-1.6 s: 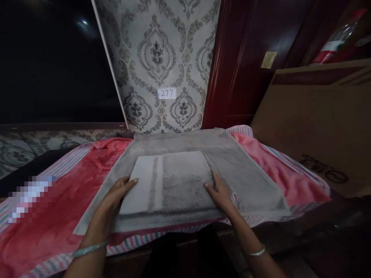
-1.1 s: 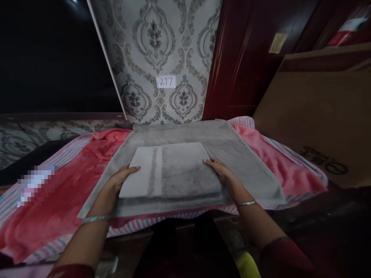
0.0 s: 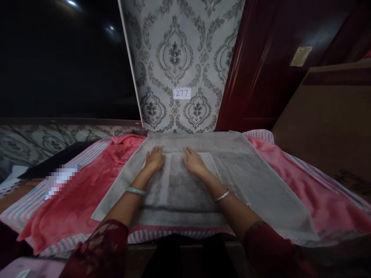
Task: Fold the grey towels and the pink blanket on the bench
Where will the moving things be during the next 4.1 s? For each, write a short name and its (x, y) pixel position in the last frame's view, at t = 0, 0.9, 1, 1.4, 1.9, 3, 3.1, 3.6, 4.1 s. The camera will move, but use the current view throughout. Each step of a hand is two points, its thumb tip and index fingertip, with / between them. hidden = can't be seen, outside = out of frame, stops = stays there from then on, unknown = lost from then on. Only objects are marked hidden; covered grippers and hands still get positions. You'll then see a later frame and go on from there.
left hand: (162, 157)/(162, 148) (167, 162)/(167, 156) (167, 162)/(167, 156) (167, 162)/(167, 156) (167, 162)/(165, 154) stops
right hand: (185, 158)/(184, 149) (201, 162)/(204, 156) (200, 161)/(203, 155) (167, 188)/(171, 174) (189, 169)/(190, 158) (195, 158)/(199, 154) (200, 160)/(203, 154) (167, 190)/(171, 174) (205, 191)/(208, 178)

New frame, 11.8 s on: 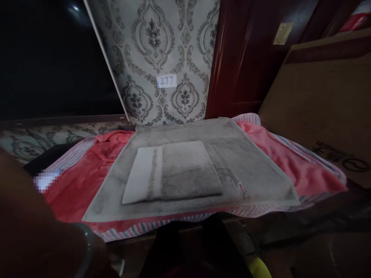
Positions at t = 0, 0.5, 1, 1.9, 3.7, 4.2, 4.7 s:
small folded grey towel with stripe: (172, 171) (172, 171) (172, 171) (172, 171) (175, 127) (185, 168) (180, 168)

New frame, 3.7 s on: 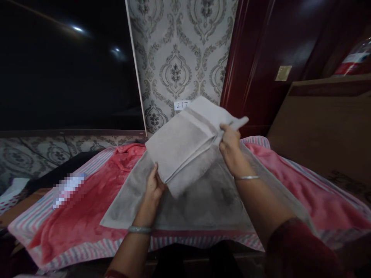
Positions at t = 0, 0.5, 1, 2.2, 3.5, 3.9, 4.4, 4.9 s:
small folded grey towel with stripe: (190, 144) (195, 183) (190, 184) stops
left hand: (160, 164)/(165, 162) (173, 180)/(171, 176) unknown
right hand: (217, 119)/(222, 116) (231, 174)/(233, 174) (236, 187)/(235, 183) (211, 177)/(211, 168) (218, 204)/(213, 191) (224, 206)/(218, 189) (232, 206)/(216, 190) (182, 207)/(174, 185)

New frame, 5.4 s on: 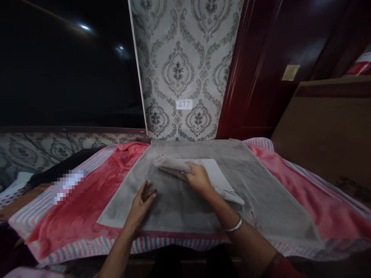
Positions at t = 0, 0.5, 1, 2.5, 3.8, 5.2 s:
small folded grey towel with stripe: (198, 176) (196, 143) (198, 195) hidden hidden hidden
left hand: (155, 191)/(147, 179) (163, 157)/(165, 152) (172, 173)/(175, 172) outside unknown
right hand: (184, 173)/(180, 170) (227, 125)/(223, 126) (220, 169)/(214, 171) unknown

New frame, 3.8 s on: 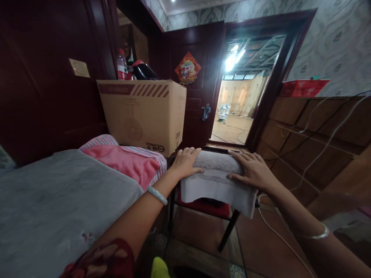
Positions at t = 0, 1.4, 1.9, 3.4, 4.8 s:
small folded grey towel with stripe: (218, 179) (198, 189) hidden hidden hidden
large grey towel: (58, 202) (58, 202) (58, 202) (58, 202) outside
left hand: (202, 171)/(201, 150) outside outside unknown
right hand: (228, 173)/(229, 152) (151, 218)/(142, 204) (49, 267)/(49, 246) (65, 265)/(66, 244) (99, 175)/(105, 169)

